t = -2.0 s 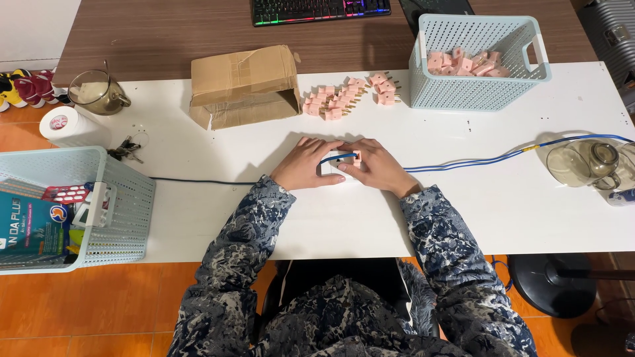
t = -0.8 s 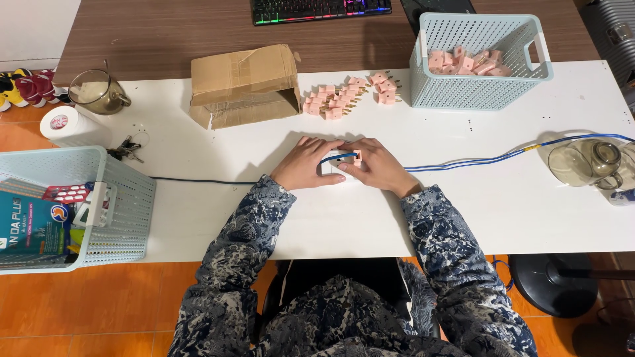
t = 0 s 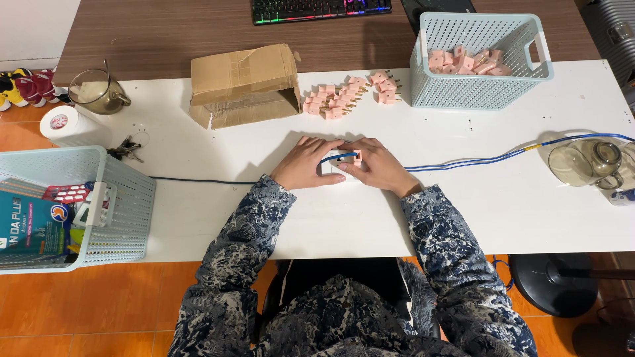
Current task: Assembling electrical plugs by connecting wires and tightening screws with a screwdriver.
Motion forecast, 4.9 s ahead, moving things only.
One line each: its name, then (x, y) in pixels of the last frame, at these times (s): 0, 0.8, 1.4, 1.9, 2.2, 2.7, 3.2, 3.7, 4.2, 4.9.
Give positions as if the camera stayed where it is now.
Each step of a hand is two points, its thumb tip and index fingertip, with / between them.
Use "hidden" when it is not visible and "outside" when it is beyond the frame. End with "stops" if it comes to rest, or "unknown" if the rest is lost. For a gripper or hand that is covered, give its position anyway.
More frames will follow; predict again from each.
left hand: (342, 181)/(343, 142) (301, 257)/(300, 246) unknown
right hand: (338, 166)/(341, 147) (351, 161)/(345, 137) (341, 181)/(333, 166) (352, 175)/(345, 158) (353, 169)/(349, 153) (367, 164)/(363, 150) (366, 164)/(362, 150) (365, 164)/(362, 150) (367, 165)/(363, 151) (380, 164)/(375, 151)

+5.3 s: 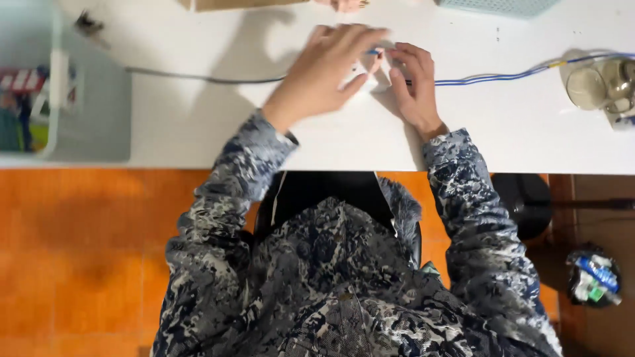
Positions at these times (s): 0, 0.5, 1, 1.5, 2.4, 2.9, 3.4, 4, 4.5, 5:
pink plug with blue cord: (377, 60) (379, 72) (380, 60) (367, 38) (347, 16) (344, 16) (368, 59) (361, 60) (346, 43) (349, 65)
white socket box with blue wires: (369, 72) (359, 82) (357, 78) (364, 71) (412, 25) stops
small clear-handled screwdriver: hidden (376, 29) (376, 29) (376, 29) (376, 29) (403, 17) (398, 38) (384, 36) (410, 14) (416, 14)
left hand: (365, 83)/(384, 42) (363, 96)/(361, 61) (357, 92)/(360, 52) (344, 41)/(338, 40) (325, 23)/(321, 23) (321, 24)/(319, 28) (340, 60)/(346, 49) (349, 65)/(357, 47) (337, 50)/(347, 32) (342, 72)/(350, 64)
right hand: (396, 76)/(395, 53) (364, 79)/(369, 65) (368, 65)/(371, 57) (364, 94)/(372, 37) (384, 48)/(396, 25) (398, 38)/(392, 33) (362, 60)/(372, 64) (350, 63)/(361, 63) (391, 43)/(393, 22) (396, 35)/(409, 32)

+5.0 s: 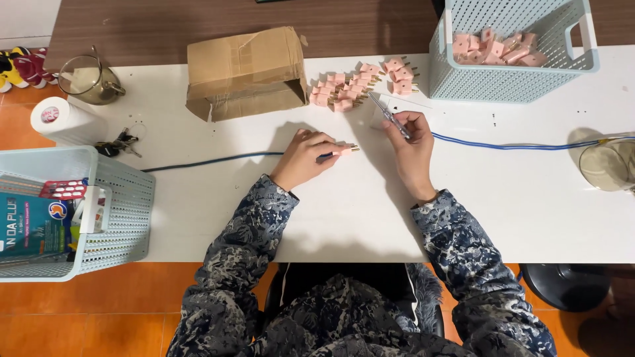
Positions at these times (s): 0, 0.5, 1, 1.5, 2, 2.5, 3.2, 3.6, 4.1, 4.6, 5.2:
pink plug with blue cord: (343, 150) (342, 155) (344, 160) stops
small clear-handled screwdriver: (391, 117) (393, 119) (351, 137) (344, 141) (337, 148) (344, 154) stops
left hand: (337, 156)/(344, 149) (345, 164)/(343, 147) (348, 165)/(342, 158) (351, 167)/(342, 158) (352, 173)/(341, 163) (349, 174)/(337, 164) (349, 171)/(342, 159) stops
right hand: (384, 122)/(396, 118) (392, 119)/(402, 105) (364, 145)/(373, 123) (355, 154)/(365, 135) (342, 153)/(348, 135) (356, 148)/(349, 134) (350, 153)/(350, 134) (350, 153)/(350, 135) (352, 153)/(352, 132) (350, 154)/(349, 134) (352, 154)/(349, 136)

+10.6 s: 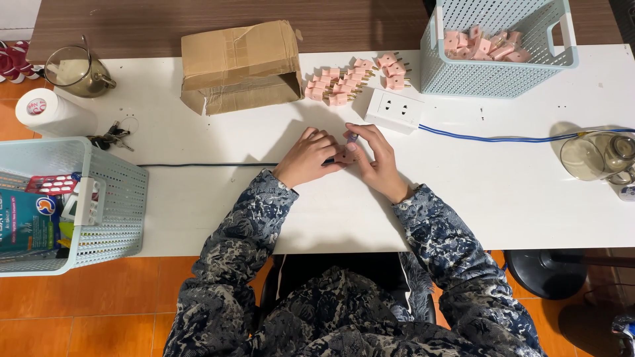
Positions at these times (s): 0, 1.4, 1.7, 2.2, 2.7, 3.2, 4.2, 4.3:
pink plug with blue cord: (342, 157) (341, 156) (341, 156) (341, 157) (341, 156) (341, 157) (341, 144) (340, 144)
small clear-handled screwdriver: (351, 139) (350, 140) (351, 141) (351, 142) (351, 141) (349, 142) (396, 110) (394, 109)
left hand: (344, 165)/(339, 154) (345, 166)/(339, 152) (345, 166)/(339, 153) (346, 166)/(338, 154) (346, 166)/(338, 154) (345, 167)/(339, 154) (341, 148)/(338, 140) (339, 145)/(336, 140)
right hand: (351, 145)/(348, 126) (349, 144)/(347, 125) (347, 145)/(346, 126) (345, 147)/(347, 127) (346, 146)/(347, 128) (346, 147)/(345, 130) (401, 118)/(404, 93) (399, 118)/(399, 92)

